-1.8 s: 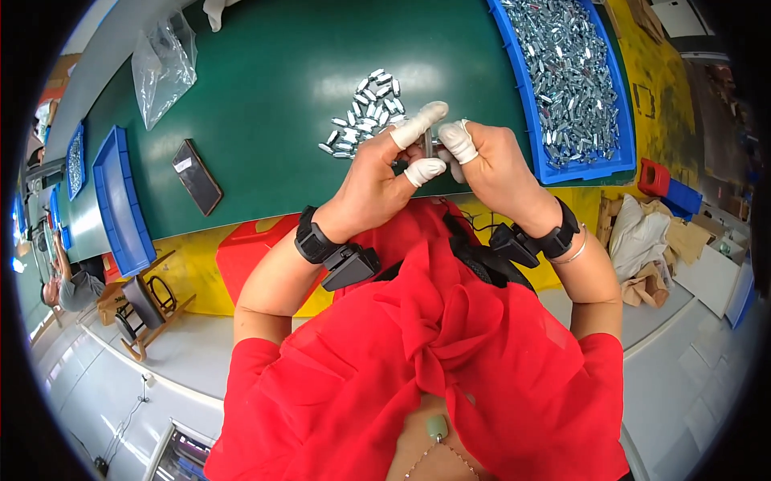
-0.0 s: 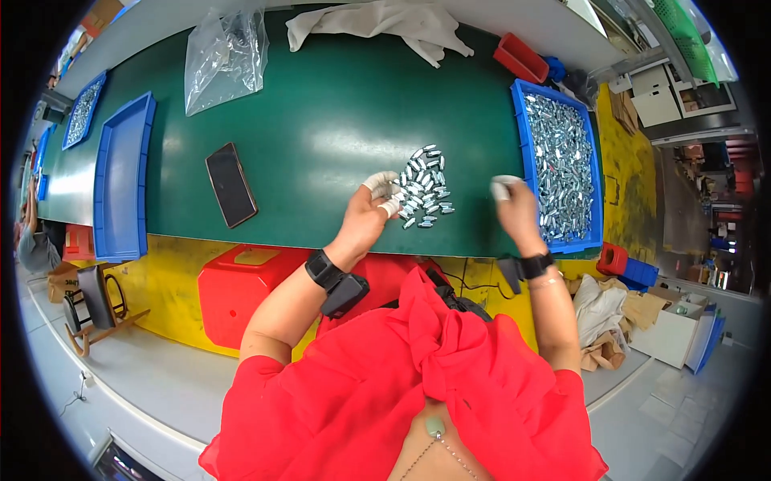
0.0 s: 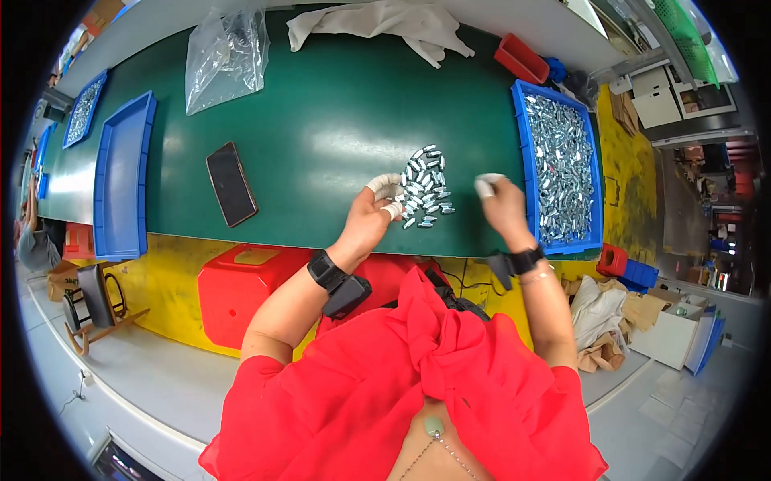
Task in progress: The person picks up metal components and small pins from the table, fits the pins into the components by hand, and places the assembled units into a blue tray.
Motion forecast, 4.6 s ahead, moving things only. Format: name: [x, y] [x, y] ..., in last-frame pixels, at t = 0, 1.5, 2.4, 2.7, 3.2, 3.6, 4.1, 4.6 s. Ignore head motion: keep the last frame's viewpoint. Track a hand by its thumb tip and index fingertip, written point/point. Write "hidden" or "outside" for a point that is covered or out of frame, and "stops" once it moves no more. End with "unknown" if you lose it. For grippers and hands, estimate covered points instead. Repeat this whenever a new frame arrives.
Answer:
small silver metal components: hidden [452, 211] [541, 182] hidden hidden hidden hidden hidden
small silver metal components: hidden hidden hidden hidden [432, 189] [477, 211] [472, 222] [443, 214]
left hand: [396, 200]/[396, 176] [454, 227]/[461, 193] [454, 211]/[451, 198] [428, 201]/[426, 185] [424, 182]/[443, 196] [480, 222]/[483, 200] [474, 239]/[474, 202] [443, 234]/[451, 193]
right hand: [486, 184]/[488, 178] [461, 209]/[457, 221] [535, 180]/[535, 175] [446, 163]/[449, 153] [443, 195]/[441, 185] [492, 214]/[490, 205] [485, 222]/[481, 218] [457, 210]/[457, 215]

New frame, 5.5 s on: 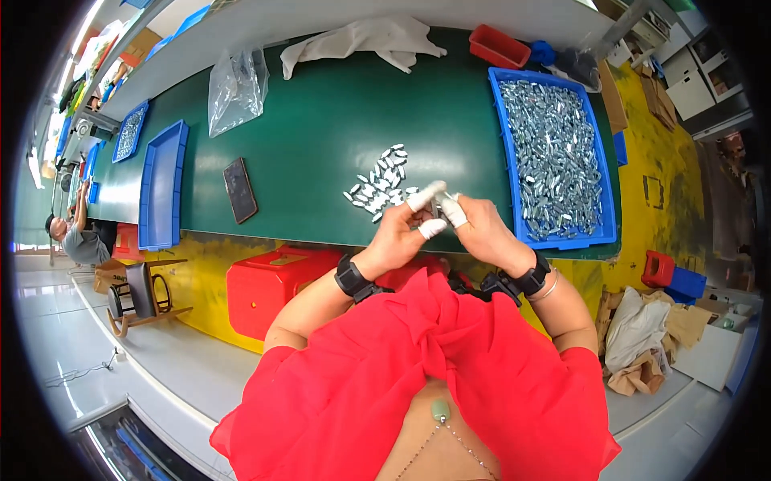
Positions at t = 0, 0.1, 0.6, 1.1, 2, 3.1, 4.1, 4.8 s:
small silver metal components: [435, 207] [436, 207] [416, 200] [409, 202] [495, 200] hidden hidden hidden
small silver metal components: hidden hidden hidden hidden hidden [456, 214] [554, 203] hidden
left hand: [441, 225]/[441, 185] [443, 227]/[442, 187] [418, 220]/[426, 179] [410, 226]/[428, 192] [422, 199]/[428, 183] [447, 217]/[462, 216] [398, 190]/[405, 182] [379, 218]/[386, 210]
right hand: [448, 208]/[452, 212] [450, 207]/[453, 208] [430, 208]/[428, 196] [416, 206]/[418, 205] [492, 193]/[492, 193] [469, 216]/[466, 207] [537, 198]/[538, 191] [413, 201]/[410, 189]

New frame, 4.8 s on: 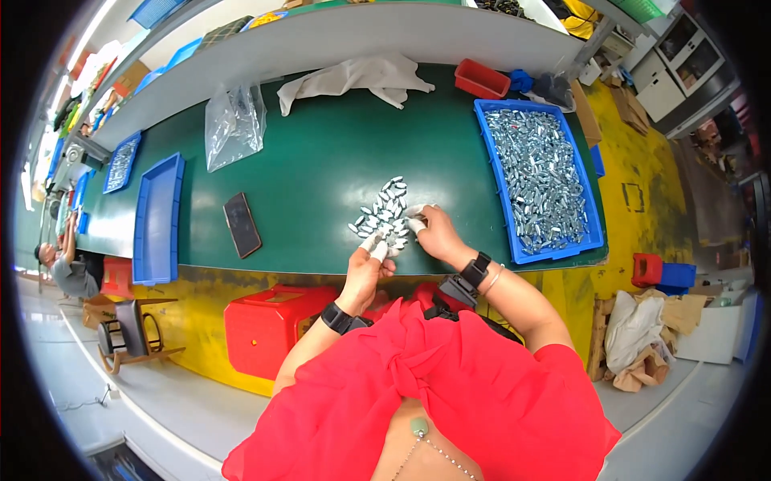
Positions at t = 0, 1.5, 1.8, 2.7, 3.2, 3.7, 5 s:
small silver metal components: hidden [438, 231] [427, 231] [462, 241] hidden hidden hidden
small silver metal components: hidden hidden hidden hidden hidden [396, 232] [413, 242]
left hand: [385, 243]/[389, 236] [443, 249]/[442, 216] [431, 246]/[432, 211] [466, 251]/[464, 226] [386, 235]/[383, 219] [387, 237]/[398, 234] [414, 253]/[422, 232]
right hand: [414, 226]/[410, 215] [453, 234]/[448, 230] [440, 229]/[437, 225] [469, 243]/[467, 242] [480, 218]/[482, 211] [409, 220]/[408, 211] [424, 242]/[425, 250]

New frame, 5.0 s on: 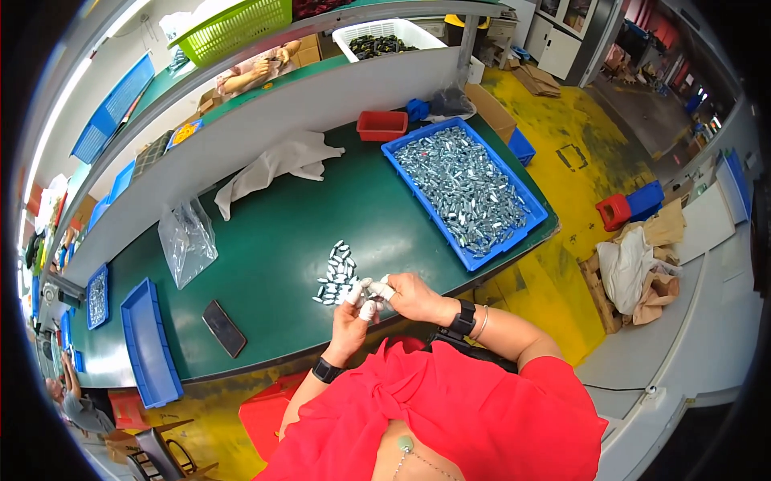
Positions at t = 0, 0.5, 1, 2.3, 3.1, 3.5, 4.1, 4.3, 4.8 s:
small silver metal components: [367, 293] [419, 277] [468, 223] hidden hidden hidden hidden hidden hidden
small silver metal components: hidden hidden hidden [430, 279] [378, 291] [394, 288] [399, 279] [421, 259] hidden
left hand: [372, 302]/[372, 282] [411, 278]/[422, 280] [375, 298]/[380, 292] [427, 288]/[430, 275] [384, 305]/[375, 277] [402, 303]/[396, 277] [402, 282]/[402, 271] [374, 287]/[383, 290] [331, 304]/[326, 288]
right hand: [375, 290]/[381, 296] [423, 275]/[424, 274] [462, 229]/[462, 224] [439, 276]/[438, 271] [385, 290]/[388, 293] [395, 280]/[395, 283] [403, 278]/[401, 276] [413, 260]/[414, 257] [375, 281]/[372, 278]

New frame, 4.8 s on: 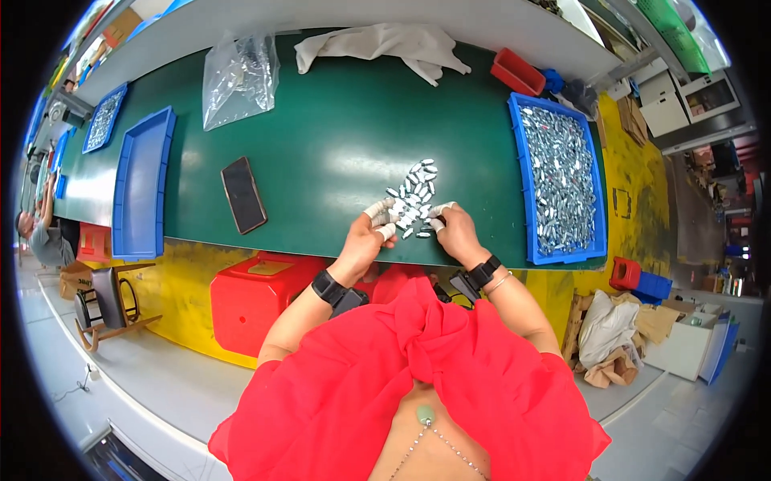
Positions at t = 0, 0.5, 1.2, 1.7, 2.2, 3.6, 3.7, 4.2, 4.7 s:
small silver metal components: hidden [456, 230] [448, 243] [524, 220] hidden hidden hidden hidden hidden
left hand: [392, 224]/[391, 202] [450, 238]/[456, 228] [449, 258]/[450, 225] [415, 223]/[422, 214] [424, 243]/[414, 222] [475, 239]/[475, 219] [477, 236]/[478, 223] [415, 225]/[419, 218] [392, 224]/[398, 216]
right hand: [439, 218]/[437, 213] [468, 233]/[465, 226] [454, 241]/[451, 239] [521, 218]/[523, 216] [437, 201]/[436, 197] [473, 234]/[472, 230] [486, 231]/[486, 227] [494, 201]/[495, 194] [440, 190]/[440, 183]

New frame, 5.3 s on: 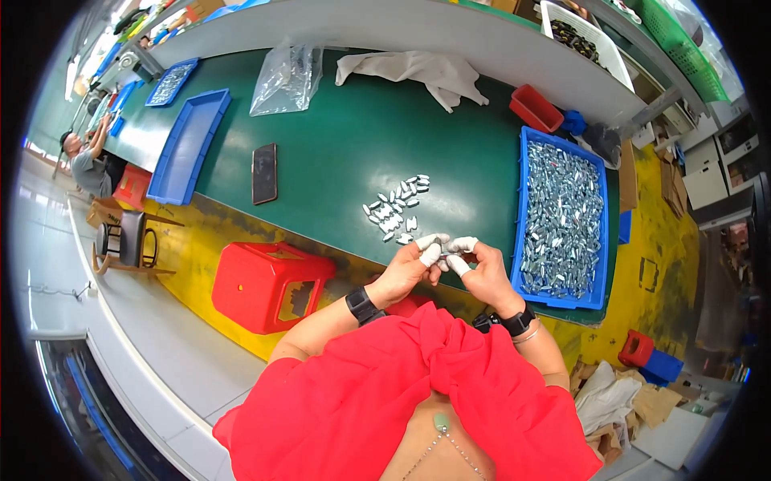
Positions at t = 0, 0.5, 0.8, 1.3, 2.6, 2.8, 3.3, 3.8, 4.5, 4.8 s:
small silver metal components: [443, 251] [418, 231] [412, 223] [423, 225] hidden hidden hidden hidden hidden hidden
small silver metal components: hidden hidden hidden hidden hidden [403, 207] [432, 230] [451, 242] [557, 226] hidden
left hand: [437, 247]/[450, 243] [418, 238]/[427, 220] [408, 231]/[419, 208] [420, 240]/[428, 213] [388, 214]/[393, 204] [393, 210]/[405, 207] [428, 233]/[441, 225] [456, 255]/[460, 227] [408, 216]/[413, 208] [393, 214]/[396, 200]
right hand: [453, 256]/[453, 246] [431, 233]/[430, 227] [416, 219]/[426, 232] [426, 223]/[430, 232] [430, 199]/[431, 191] [409, 207]/[408, 195] [439, 235]/[442, 226] [458, 238]/[459, 249] [542, 217]/[544, 215] [445, 191]/[447, 183]

